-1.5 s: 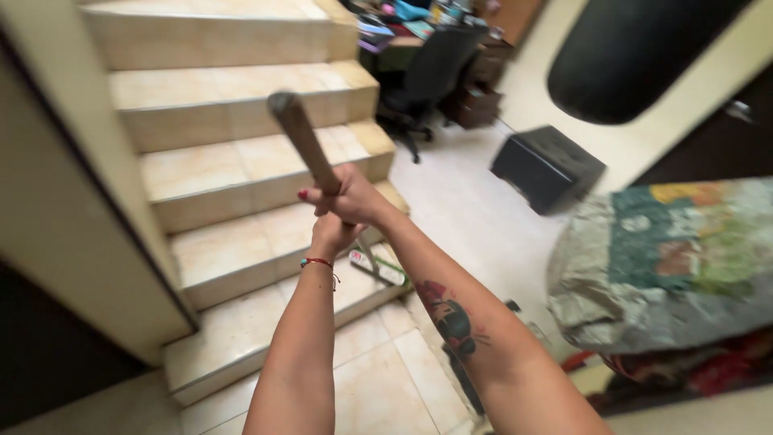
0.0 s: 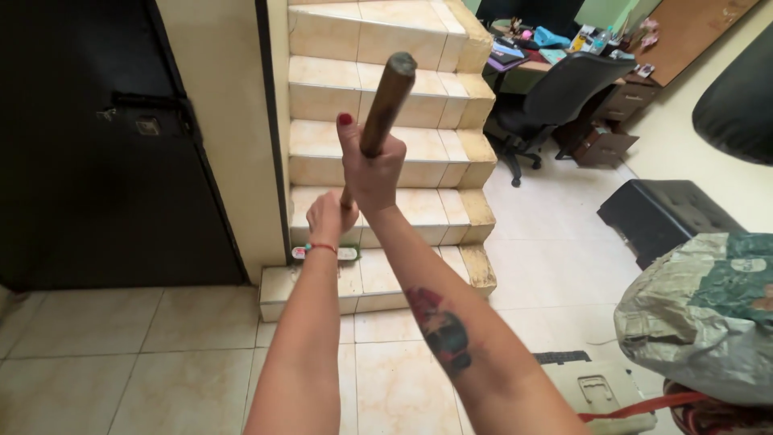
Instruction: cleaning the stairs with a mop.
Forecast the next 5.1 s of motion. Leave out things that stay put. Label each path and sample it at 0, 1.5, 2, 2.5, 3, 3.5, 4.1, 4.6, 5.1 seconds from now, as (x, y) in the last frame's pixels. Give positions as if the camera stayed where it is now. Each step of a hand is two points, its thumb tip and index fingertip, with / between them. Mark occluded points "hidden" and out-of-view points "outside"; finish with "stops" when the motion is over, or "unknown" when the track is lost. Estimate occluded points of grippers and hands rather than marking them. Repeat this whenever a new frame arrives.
wooden-handled broom with green bristles: (348, 199) (312, 199) (369, 209) (408, 221) (463, 239) (490, 272) (535, 321) (662, 336) (587, 347)
left hand: (356, 201)/(347, 205) (326, 203)/(317, 212) (381, 212)/(369, 221) (410, 229)/(398, 232) (466, 241)/(455, 244) (492, 280)/(473, 278) (524, 325)/(515, 311) (659, 338)/(658, 327) (597, 349)/(580, 344)
right hand: (342, 117)/(352, 160) (281, 95)/(303, 137) (354, 109)/(371, 154) (428, 152)/(432, 181) (486, 176)/(488, 210) (548, 199)/(543, 228) (630, 266)/(621, 274) outside (595, 354)/(596, 361)

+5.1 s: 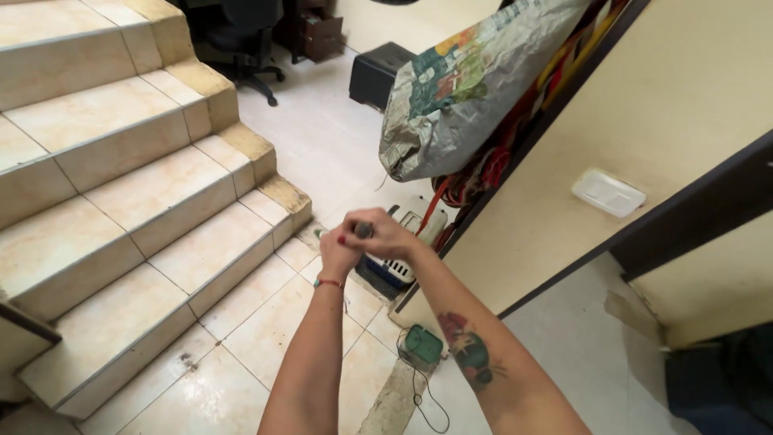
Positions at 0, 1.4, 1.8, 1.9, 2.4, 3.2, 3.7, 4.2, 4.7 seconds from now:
wooden-handled broom with green bristles: (350, 238) (337, 156) (333, 162) (332, 170) (332, 223) (345, 240) (324, 238) (296, 251) (285, 306)
left hand: (367, 231)/(358, 236) (360, 165)/(361, 161) (351, 184)/(352, 180) (352, 187)/(351, 185) (352, 223)/(353, 226) (369, 239)/(355, 248) (347, 237)/(340, 245) (310, 242)/(306, 244) (308, 293)/(301, 279)
right hand: (337, 245)/(349, 247) (318, 124)/(322, 136) (318, 161)/(323, 164) (320, 158)/(326, 165) (315, 197)/(329, 214) (331, 197)/(334, 222) (306, 191)/(310, 217) (256, 207)/(278, 231) (259, 318)/(297, 319)

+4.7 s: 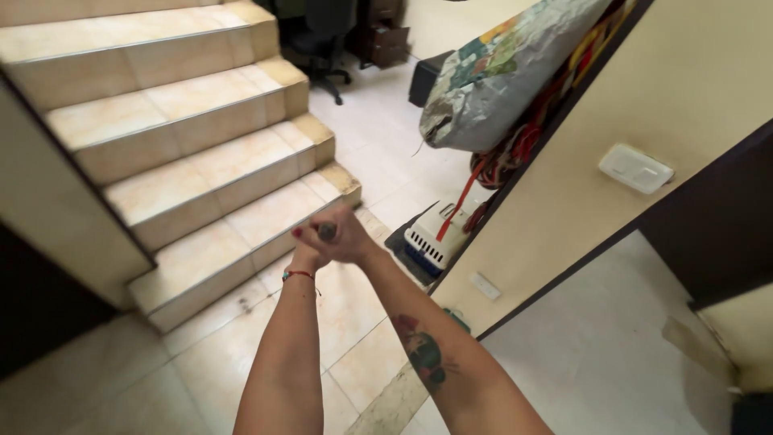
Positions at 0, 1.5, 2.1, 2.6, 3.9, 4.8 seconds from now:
wooden-handled broom with green bristles: (318, 242) (191, 416) outside (196, 366) (349, 282) (414, 265)
left hand: (339, 243)/(335, 230) (230, 352)/(226, 365) (119, 398)/(113, 399) (266, 303)/(260, 319) (395, 268)/(373, 274) (437, 253)/(426, 258)
right hand: (294, 232)/(324, 243) outside outside (272, 330)/(293, 335) (402, 272)/(404, 278) (443, 272)/(441, 273)

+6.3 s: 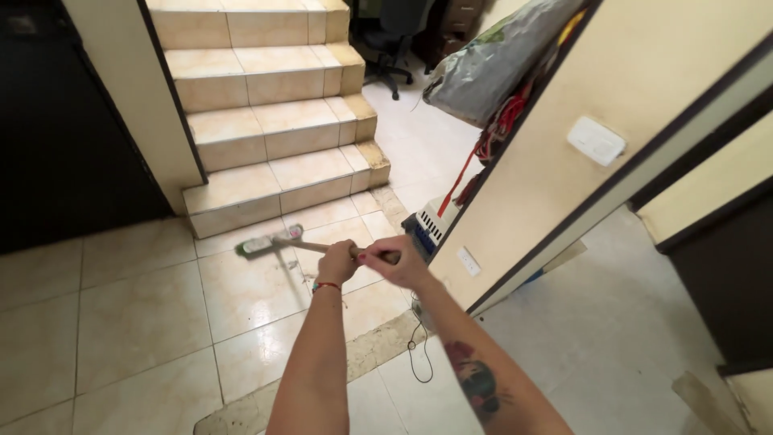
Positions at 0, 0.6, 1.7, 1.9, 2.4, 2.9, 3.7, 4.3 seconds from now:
wooden-handled broom with green bristles: (329, 249) (345, 305) outside outside outside outside outside (80, 332)
left hand: (361, 256)/(356, 251) (382, 310)/(371, 295) outside outside (364, 430)/(356, 424) (256, 432)/(260, 425) outside (146, 297)/(148, 298)
right hand: (362, 258)/(365, 259) (382, 337)/(387, 342) outside outside outside outside outside outside/(24, 355)

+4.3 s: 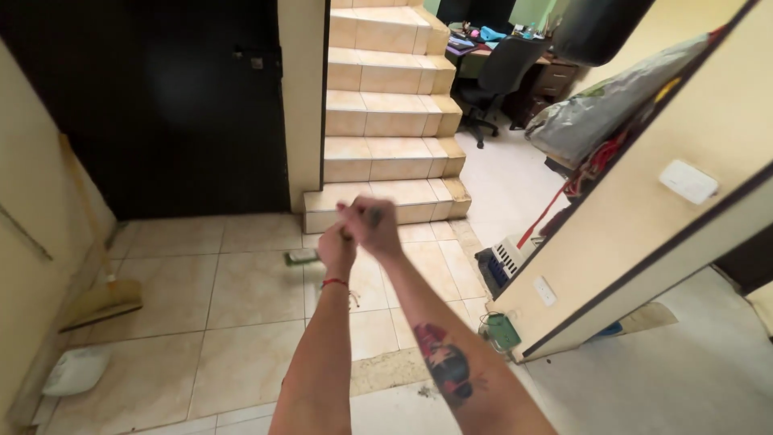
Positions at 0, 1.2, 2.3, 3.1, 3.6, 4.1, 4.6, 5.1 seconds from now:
wooden-handled broom with green bristles: (342, 234) (460, 333) outside outside outside outside outside outside
left hand: (359, 231)/(357, 233) (491, 296)/(469, 301) (492, 428)/(473, 424) outside outside outside outside outside
right hand: (339, 204)/(351, 225) (479, 277)/(493, 297) outside outside outside outside outside outside

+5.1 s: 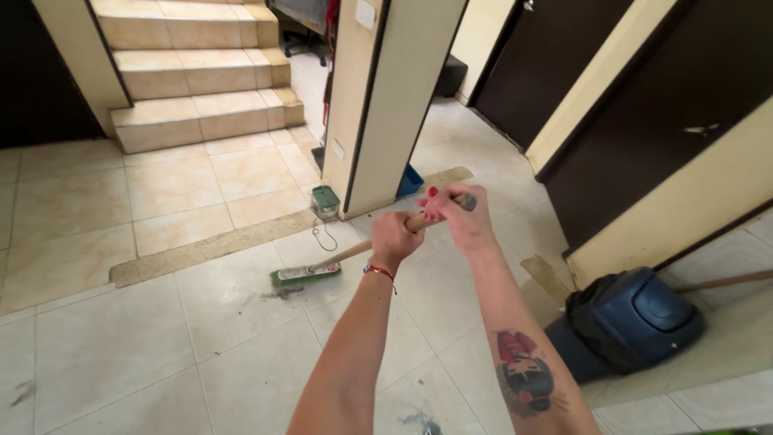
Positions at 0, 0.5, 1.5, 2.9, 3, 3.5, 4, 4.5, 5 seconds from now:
wooden-handled broom with green bristles: (380, 239) (258, 253) (385, 342) (401, 307) (396, 313) (456, 345) (378, 288) (379, 334) (550, 407)
left hand: (424, 221)/(419, 225) (302, 277)/(300, 265) (432, 312)/(426, 313) (439, 333)/(433, 322) (424, 345)/(426, 336) (508, 349)/(493, 348) (401, 300)/(405, 293) (414, 349)/(407, 332) (594, 383)/(573, 378)
right hand: (431, 198)/(437, 212) (301, 275)/(300, 275) (500, 332)/(506, 335) (446, 357)/(448, 361) (422, 369)/(428, 375) (545, 390)/(556, 395) (421, 344)/(436, 348) (440, 392)/(462, 393) outside

